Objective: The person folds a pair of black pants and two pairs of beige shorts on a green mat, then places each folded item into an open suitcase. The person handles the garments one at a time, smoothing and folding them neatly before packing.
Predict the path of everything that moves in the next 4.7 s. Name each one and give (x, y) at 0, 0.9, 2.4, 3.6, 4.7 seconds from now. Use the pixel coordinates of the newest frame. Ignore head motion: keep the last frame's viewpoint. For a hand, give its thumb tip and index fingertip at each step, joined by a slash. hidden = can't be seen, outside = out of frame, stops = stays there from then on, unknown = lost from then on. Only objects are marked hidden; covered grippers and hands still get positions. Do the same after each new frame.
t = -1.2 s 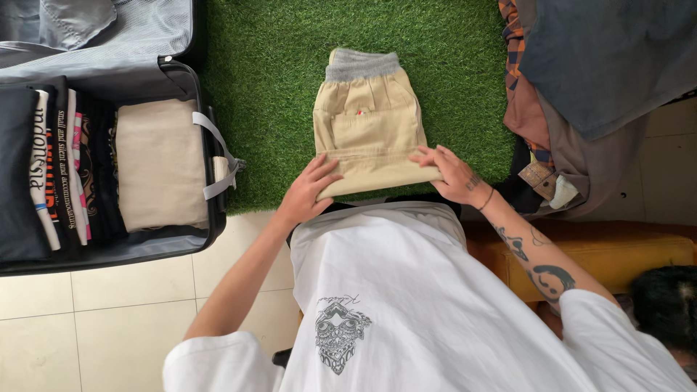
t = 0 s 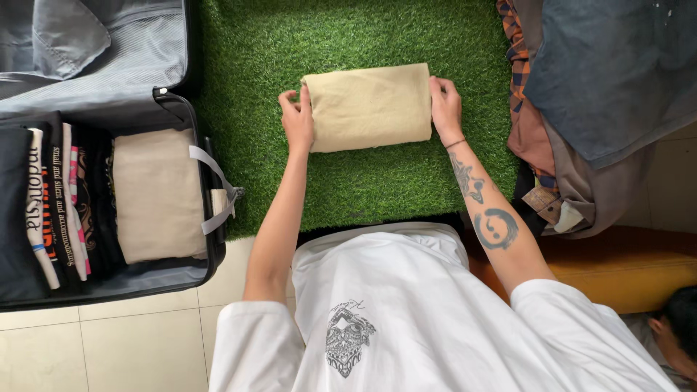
beige shorts with gray waistband: (367, 107) (373, 103) (370, 125) (388, 166) (162, 254)
left hand: (303, 86)/(297, 90) (363, 111)/(354, 81) (322, 124)/(300, 119) (349, 159)/(347, 158) (129, 324)/(143, 302)
right hand: (433, 77)/(432, 79) (371, 107)/(375, 80) (425, 117)/(428, 123) (427, 150)/(422, 157) (131, 200)/(144, 198)

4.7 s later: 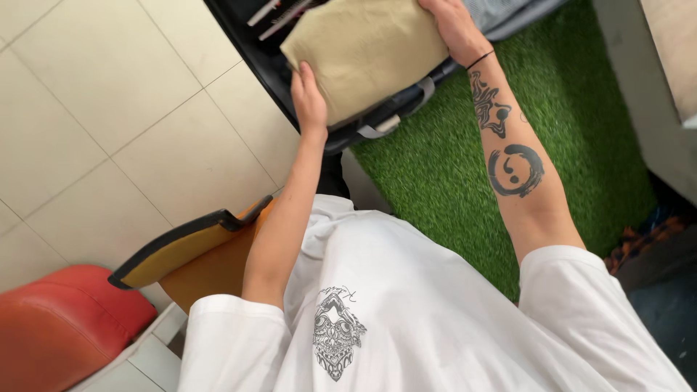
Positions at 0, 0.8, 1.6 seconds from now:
left hand: (301, 63)/(312, 57) (372, 68)/(333, 11) (390, 76)/(347, 15)
right hand: (425, 1)/(418, 5) (341, 49)/outside (389, 63)/(420, 18)

